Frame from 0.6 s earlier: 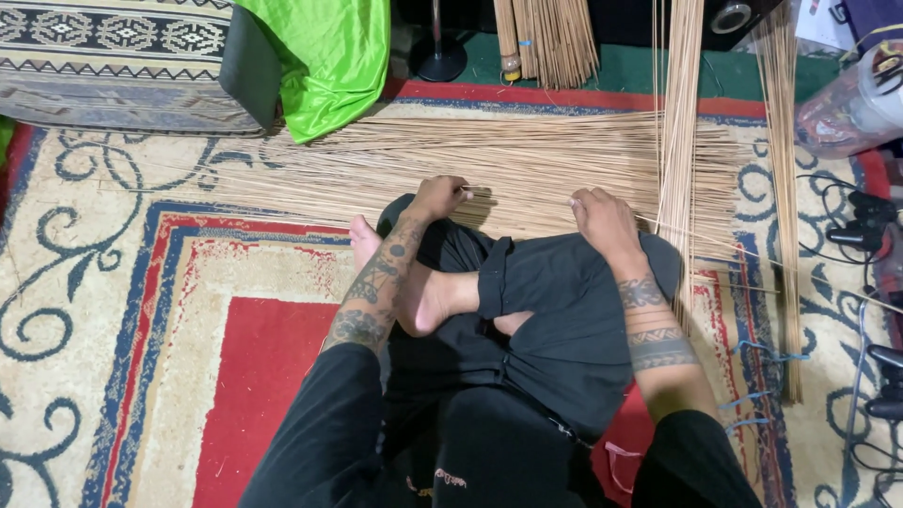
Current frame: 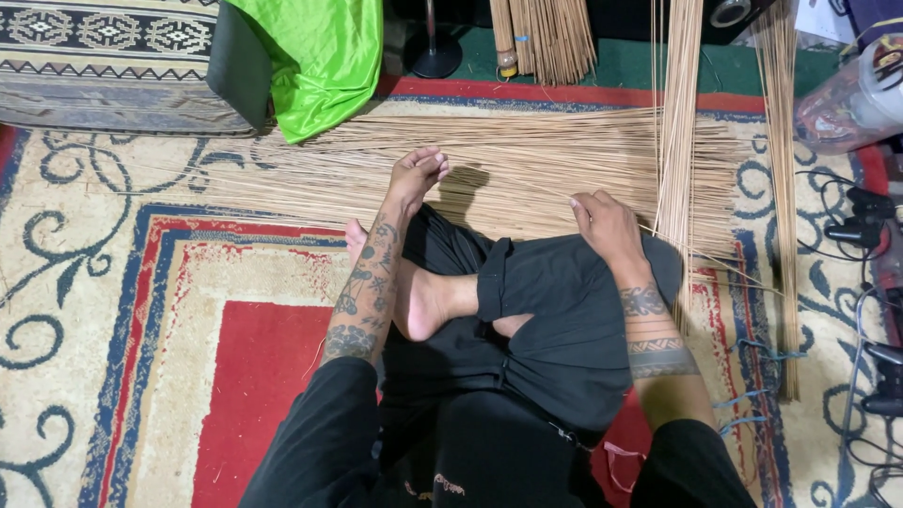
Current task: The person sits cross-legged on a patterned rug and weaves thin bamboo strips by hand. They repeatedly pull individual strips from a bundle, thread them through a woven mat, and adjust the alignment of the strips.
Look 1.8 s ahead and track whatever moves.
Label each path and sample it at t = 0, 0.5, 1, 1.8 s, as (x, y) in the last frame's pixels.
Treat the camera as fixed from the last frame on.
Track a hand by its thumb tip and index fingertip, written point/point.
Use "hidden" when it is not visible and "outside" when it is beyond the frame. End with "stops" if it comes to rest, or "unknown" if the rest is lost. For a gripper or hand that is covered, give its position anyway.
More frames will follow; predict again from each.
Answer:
left hand: (442, 156)/(439, 150) (402, 139)/(403, 145) (389, 139)/(389, 143) (394, 140)/(399, 141)

